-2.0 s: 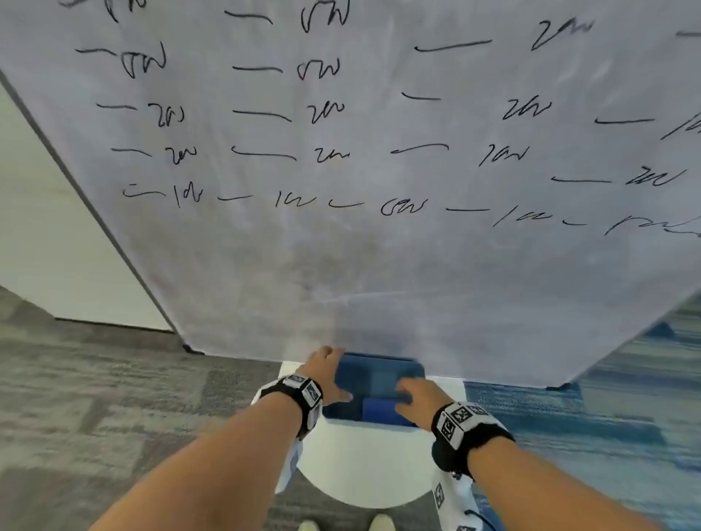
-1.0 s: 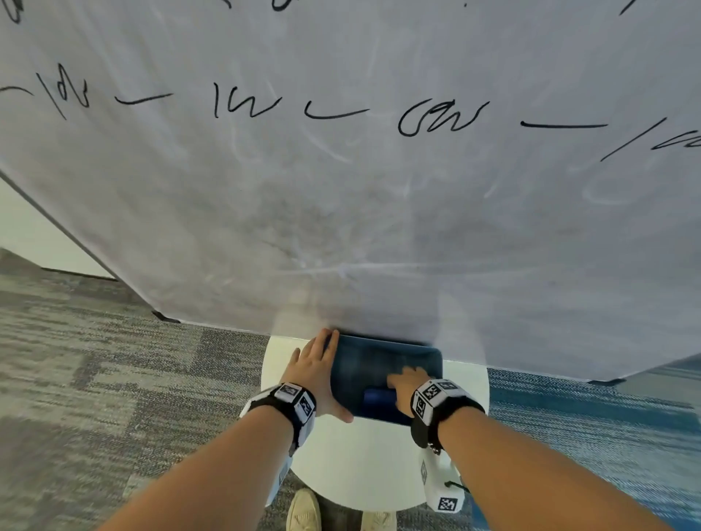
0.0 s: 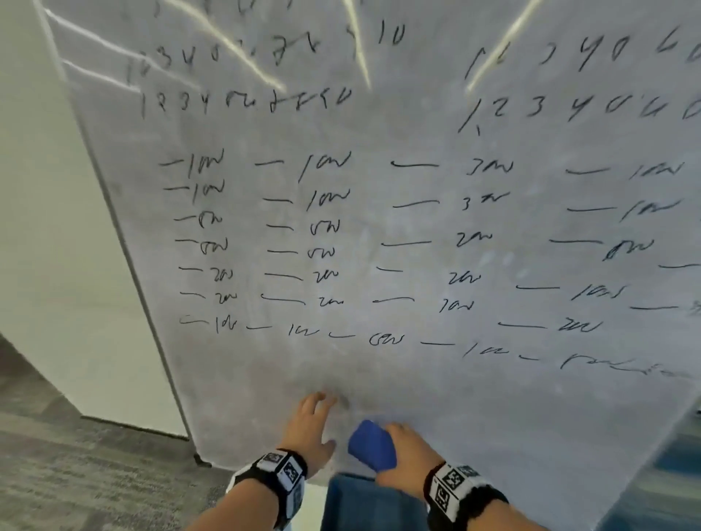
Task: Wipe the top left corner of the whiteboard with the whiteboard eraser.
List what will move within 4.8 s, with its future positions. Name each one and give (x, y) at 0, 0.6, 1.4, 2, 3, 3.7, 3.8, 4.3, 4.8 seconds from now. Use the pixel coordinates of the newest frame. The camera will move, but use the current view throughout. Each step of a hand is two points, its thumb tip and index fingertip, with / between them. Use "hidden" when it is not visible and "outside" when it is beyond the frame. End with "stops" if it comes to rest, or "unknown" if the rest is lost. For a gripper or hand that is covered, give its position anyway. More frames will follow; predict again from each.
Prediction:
blue whiteboard eraser: (372, 447) (307, 290) outside outside outside outside outside outside outside
left hand: (335, 436)/(336, 390) (266, 265)/(262, 226) (109, 107)/(98, 69) (112, 55)/(96, 9) (85, 54)/outside (88, 52)/outside (91, 52)/outside (91, 53)/outside (83, 54)/outside
right hand: (376, 476)/(381, 455) (310, 317)/(304, 267) (174, 35)/outside outside outside outside outside outside outside

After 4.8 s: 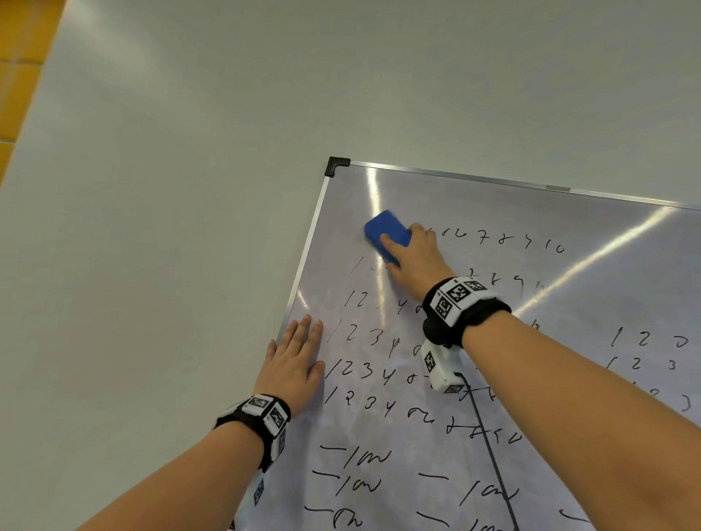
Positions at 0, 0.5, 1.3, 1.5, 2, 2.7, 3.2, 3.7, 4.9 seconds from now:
blue whiteboard eraser: (388, 237) (420, 227) (447, 233) (450, 233) (447, 237) (435, 242) (470, 235) (459, 239) (458, 248)
left hand: (320, 362)/(313, 319) (320, 361)/(313, 317) (325, 361)/(319, 320) (323, 361)/(298, 317) (318, 356)/(294, 318) (316, 355)/(278, 359) stops
right hand: (391, 259)/(386, 232) (418, 252)/(417, 223) (444, 258)/(445, 228) (449, 256)/(450, 227) (446, 261)/(448, 233) (435, 265)/(435, 237) (460, 258)/(468, 229) (457, 263)/(458, 233) (458, 272)/(459, 241)

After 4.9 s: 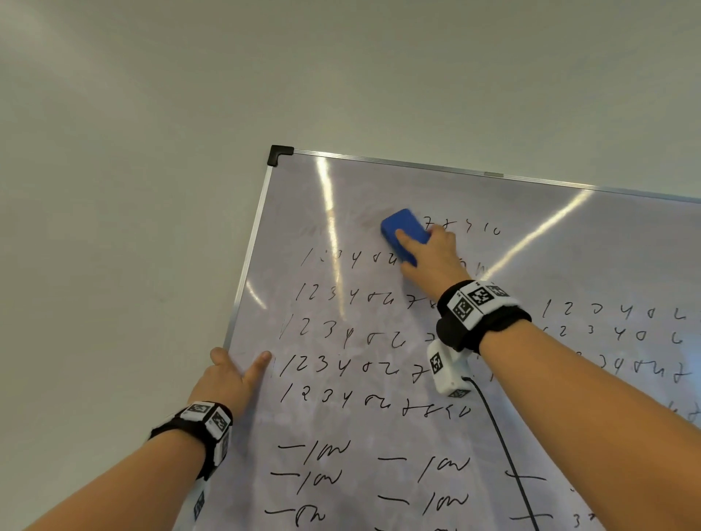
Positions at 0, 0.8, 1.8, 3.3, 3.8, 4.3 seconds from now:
blue whiteboard eraser: (405, 234) (464, 223) (462, 232) (507, 234) (507, 240) (498, 241)
right hand: (407, 258)/(406, 228) (450, 243)/(457, 216) (451, 254)/(455, 225) (491, 251)/(502, 224) (496, 259)/(503, 231) (498, 262)/(501, 232)

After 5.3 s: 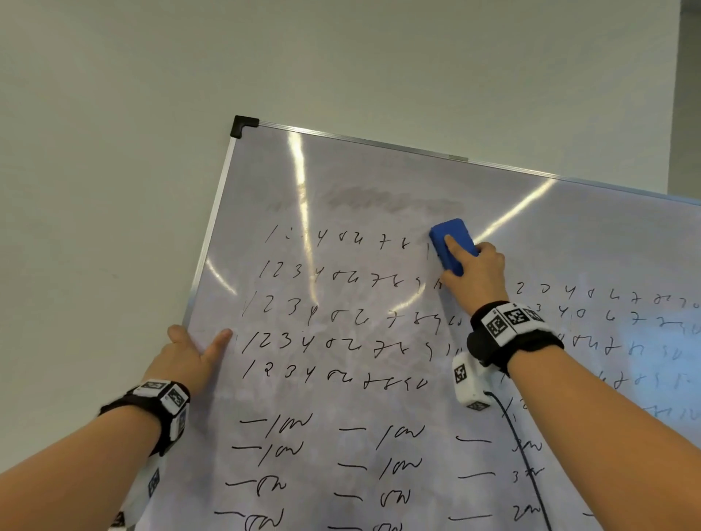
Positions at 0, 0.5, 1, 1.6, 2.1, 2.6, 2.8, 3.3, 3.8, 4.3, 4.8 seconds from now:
blue whiteboard eraser: (453, 245) (451, 256) (450, 260) (459, 261) (458, 259) (431, 247) (434, 237) (430, 237) (422, 238) (402, 234) (393, 243)
right hand: (444, 270)/(449, 236) (453, 283)/(447, 251) (455, 288)/(447, 260) (464, 285)/(455, 260) (464, 285)/(455, 259) (437, 271)/(429, 245) (434, 260)/(428, 235) (435, 256)/(427, 234) (427, 258)/(418, 234) (404, 253)/(397, 232) (399, 264)/(387, 242)

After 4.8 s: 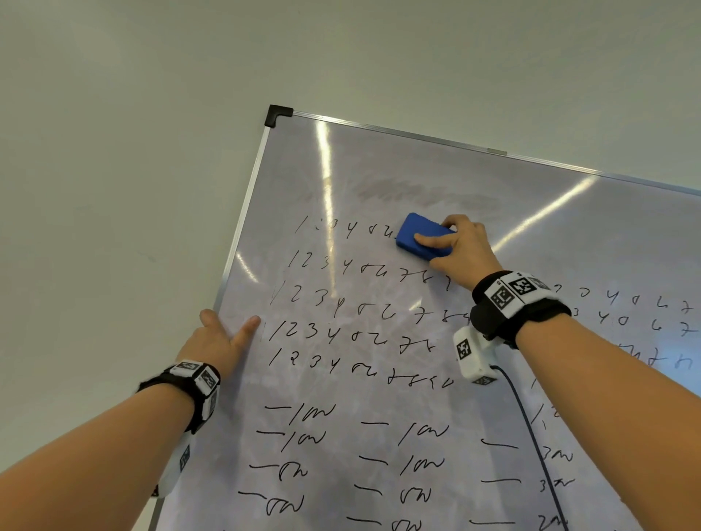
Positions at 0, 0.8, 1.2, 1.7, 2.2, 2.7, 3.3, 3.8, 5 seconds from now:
blue whiteboard eraser: (424, 238) (394, 235) (392, 223) (365, 232) (350, 230) (345, 219) (320, 222) (326, 214) (322, 261)
right hand: (430, 260)/(418, 237) (404, 257)/(389, 233) (399, 242)/(387, 219) (375, 248)/(357, 226) (361, 250)/(344, 224) (352, 241)/(336, 216) (327, 241)/(312, 215) (328, 233)/(316, 207) (334, 276)/(311, 256)

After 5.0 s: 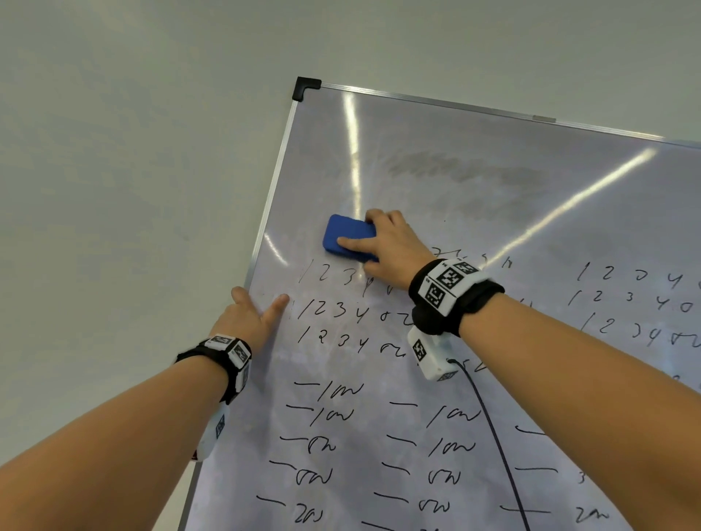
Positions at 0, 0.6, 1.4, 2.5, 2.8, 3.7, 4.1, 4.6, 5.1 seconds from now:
blue whiteboard eraser: (352, 239) (370, 233) (381, 233) (398, 240) (410, 239) (429, 235) (434, 233) (417, 256) (450, 243)
right hand: (364, 255)/(339, 233) (381, 252)/(359, 230) (393, 247)/(369, 226) (407, 263)/(389, 235) (415, 262)/(401, 234) (434, 260)/(420, 226) (437, 257)/(426, 222) (425, 279)/(408, 248) (451, 266)/(441, 231)

